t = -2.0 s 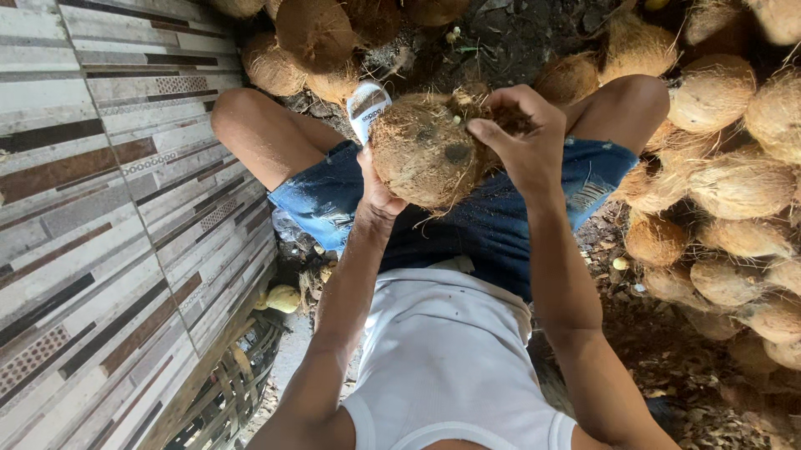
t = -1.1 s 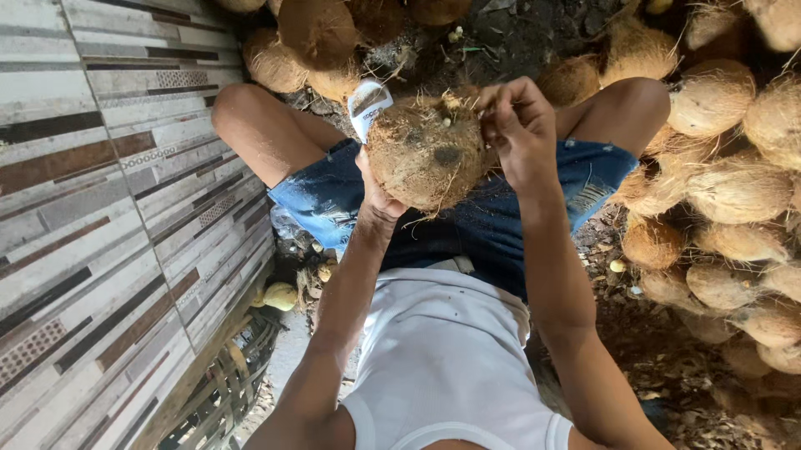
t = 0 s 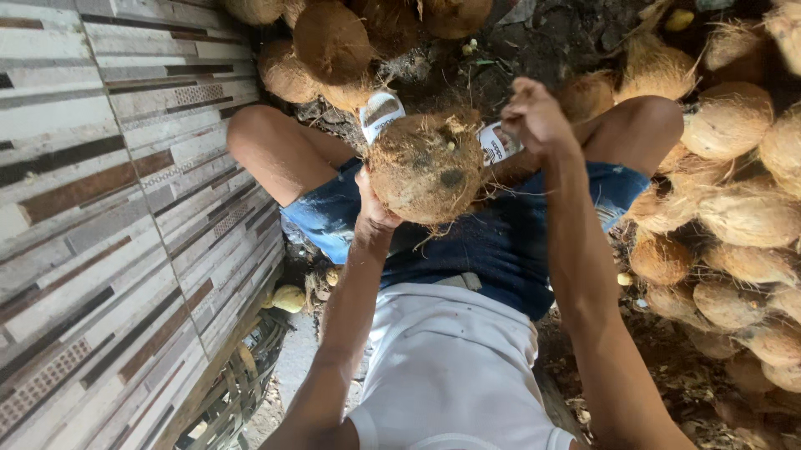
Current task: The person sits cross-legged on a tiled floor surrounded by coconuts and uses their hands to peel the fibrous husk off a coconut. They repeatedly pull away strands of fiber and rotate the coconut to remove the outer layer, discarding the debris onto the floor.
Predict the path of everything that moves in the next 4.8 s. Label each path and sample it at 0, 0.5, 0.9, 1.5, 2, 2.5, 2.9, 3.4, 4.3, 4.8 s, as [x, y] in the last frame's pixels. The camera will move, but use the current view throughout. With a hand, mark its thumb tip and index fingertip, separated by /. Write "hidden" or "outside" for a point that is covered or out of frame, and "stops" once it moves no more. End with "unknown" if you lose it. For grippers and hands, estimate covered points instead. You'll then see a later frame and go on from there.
brown fibrous coconut: [425, 169] [420, 162] [407, 167] [422, 170] [453, 191] [465, 198] [459, 193] [459, 189] [456, 184] [448, 181]
small clump of coconut fibers: [518, 103] [468, 34] outside hidden hidden hidden hidden hidden hidden hidden
left hand: [368, 170]/[402, 152] [371, 159]/[398, 146] [360, 168]/[384, 150] [366, 174]/[401, 154] [396, 177]/[433, 171] [416, 186]/[444, 175] [417, 195]/[424, 159] [421, 193]/[415, 151] [428, 197]/[422, 146] [413, 206]/[415, 161]
right hand: [505, 112]/[509, 81] [461, 17]/[462, 43] outside [483, 22]/[477, 30] [523, 175]/[505, 171] [538, 177]/[521, 185] [539, 160]/[533, 165] [519, 172]/[514, 164] [502, 167]/[506, 160] [577, 123]/[565, 131]

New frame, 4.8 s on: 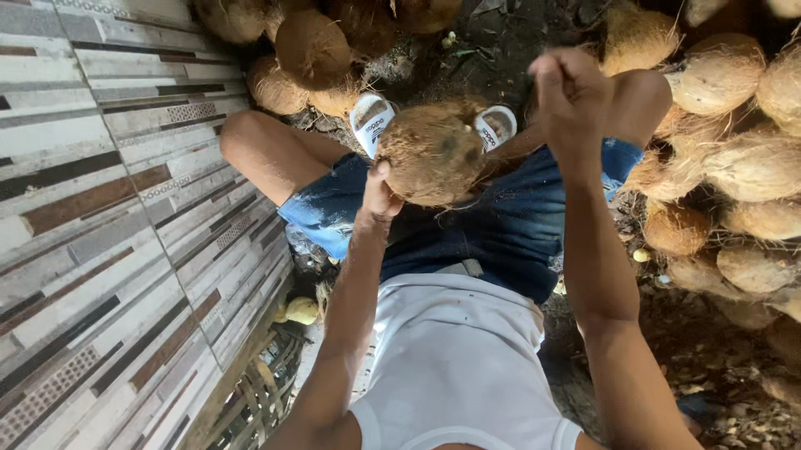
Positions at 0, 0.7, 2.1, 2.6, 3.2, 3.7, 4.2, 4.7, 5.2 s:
brown fibrous coconut: [429, 155] [433, 153] [435, 172] [433, 164] [421, 160] [422, 166] [417, 166] [434, 144] [427, 143]
left hand: [397, 183]/[396, 140] [387, 169]/[416, 155] [378, 164]/[411, 141] [375, 162]/[411, 144] [363, 159]/[401, 140] [377, 194]/[373, 147] [366, 155]/[398, 138] [372, 141]/[396, 127] [393, 149]/[396, 126]
right hand: [542, 69]/[531, 79] [477, 107]/[498, 136] [480, 113]/[469, 118] [478, 98]/[468, 98] [454, 110]/[457, 104] [481, 89]/[480, 120] [457, 119]/[467, 131] [485, 107]/[505, 143] [463, 102]/[490, 140]

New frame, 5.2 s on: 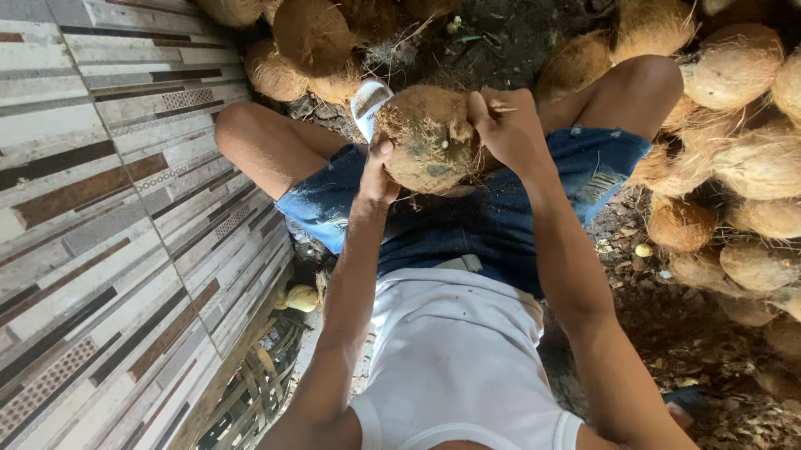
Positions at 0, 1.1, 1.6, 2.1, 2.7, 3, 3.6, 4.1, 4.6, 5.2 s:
brown fibrous coconut: [428, 139] [434, 147] [434, 143] [431, 145] [446, 127] [434, 129] [429, 131] [424, 123] [420, 131] [410, 128]
long bunch of coconut husk fibers: [496, 110] [511, 128] [509, 131] [517, 116] [541, 113] [503, 113] [496, 117] [507, 97] [498, 107] [516, 90]
left hand: [392, 144]/[397, 119] [392, 148]/[401, 120] [386, 145]/[413, 120] [379, 139]/[404, 122] [399, 130]/[410, 108] [397, 114]/[405, 92] [373, 119]/[401, 103] [379, 125]/[399, 98] [369, 121]/[399, 104] [353, 135]/[393, 98]
right hand: [466, 98]/[492, 137] [486, 115]/[490, 141] [511, 106]/[527, 144] [478, 100]/[495, 137] [503, 105]/[499, 110] [469, 112]/[486, 146] [498, 93]/[522, 126] [459, 106]/[486, 130] [503, 91]/[515, 133] [463, 86]/[482, 115]

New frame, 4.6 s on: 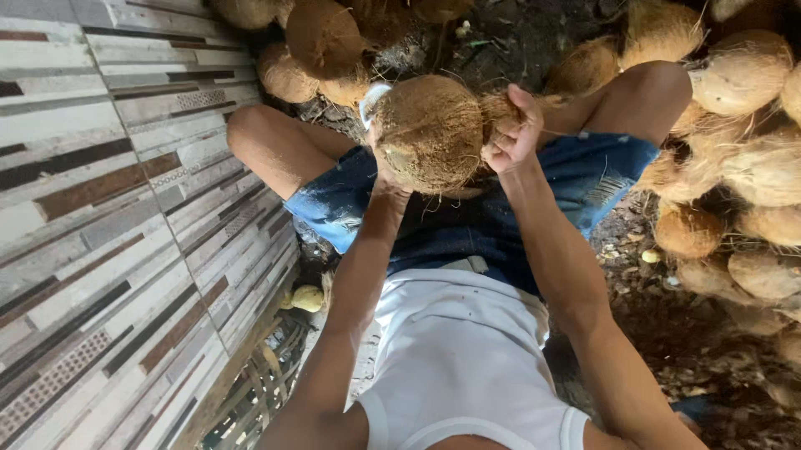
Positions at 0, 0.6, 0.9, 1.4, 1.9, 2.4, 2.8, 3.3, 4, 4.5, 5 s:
brown fibrous coconut: [428, 132] [419, 129] [414, 138] [420, 137] [404, 135] [405, 112] [432, 118] [425, 121] [421, 125] [424, 127] [425, 134]
long bunch of coconut husk fibers: [506, 110] [524, 93] [513, 105] [530, 93] [531, 89] [469, 44] [472, 53] [498, 51] [484, 111] [492, 110] [512, 105]
left hand: [378, 122]/[408, 106] [363, 134]/[402, 99] [361, 139]/[397, 104] [360, 142]/[391, 107] [362, 143]/[387, 110] [354, 120]/[390, 95] [375, 137]/[394, 102] [383, 138]/[391, 117] [378, 138]/[399, 113] [383, 139]/[399, 119] [380, 144]/[405, 125]
right hand: [511, 95]/[522, 136] [471, 88]/[490, 118] [492, 92]/[507, 127] [467, 92]/[483, 128] [498, 84]/[487, 98] [492, 84]/[480, 78] [496, 85]/[472, 78] [511, 83]/[502, 61] [464, 109]/[485, 131] [471, 122]/[479, 128] [473, 116]/[497, 137]

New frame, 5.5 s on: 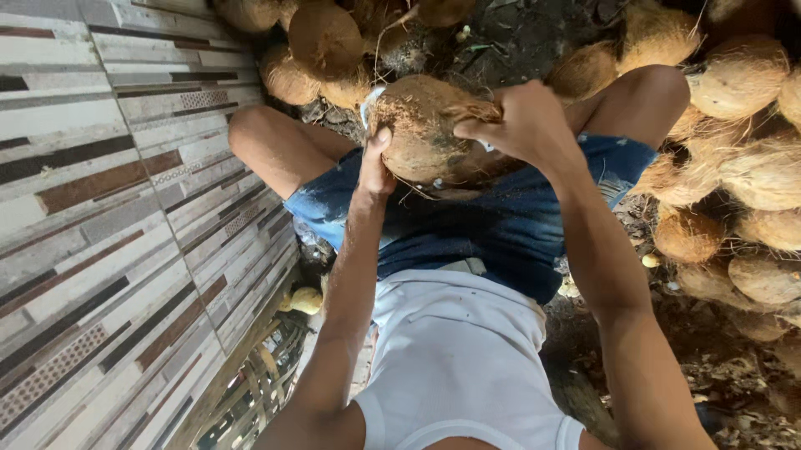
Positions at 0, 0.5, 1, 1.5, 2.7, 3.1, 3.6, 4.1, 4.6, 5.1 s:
long bunch of coconut husk fibers: [481, 112] [505, 117] [485, 128] [481, 124] [504, 92] [473, 114] [540, 64] [475, 121] [477, 93] [502, 99]
left hand: [389, 139]/[397, 107] [382, 139]/[403, 122] [392, 139]/[397, 113] [401, 137]/[388, 113] [388, 137]/[402, 113] [385, 132]/[387, 110] [375, 139]/[398, 116] [386, 138]/[392, 109] [376, 133]/[386, 120] [371, 141]/[399, 117]
right hand: [462, 130]/[501, 137] [473, 114]/[493, 143] [497, 134]/[472, 112] [499, 140]/[489, 127] [481, 86]/[483, 98] [464, 119]/[462, 102] [518, 49]/[504, 70] [474, 129]/[460, 110] [463, 107]/[490, 120] [483, 108]/[497, 120]

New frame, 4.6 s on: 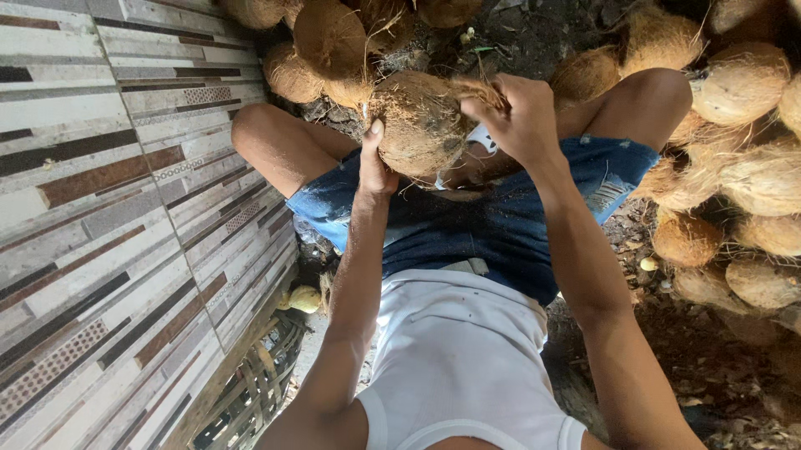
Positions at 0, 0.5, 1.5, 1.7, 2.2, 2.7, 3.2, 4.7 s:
brown fibrous coconut: [419, 124] [426, 137] [424, 135] [425, 133] [423, 131] [428, 124] [424, 123] [431, 138]
long bunch of coconut husk fibers: [483, 95] [508, 102] [531, 120] [533, 109] [476, 111] [470, 110] [496, 95] [505, 102]
left hand: [381, 134]/[390, 120] [376, 141]/[403, 118] [382, 139]/[400, 120] [383, 134]/[403, 119] [383, 138]/[400, 115] [384, 129]/[400, 105] [380, 129]/[397, 111] [377, 140]/[407, 120]
right hand: [469, 109]/[496, 122] [489, 111]/[502, 123] [469, 149]/[469, 116] [475, 132]/[468, 117] [475, 122]/[475, 118] [475, 106]/[478, 95] [475, 94]/[477, 102] [471, 121]/[499, 108]

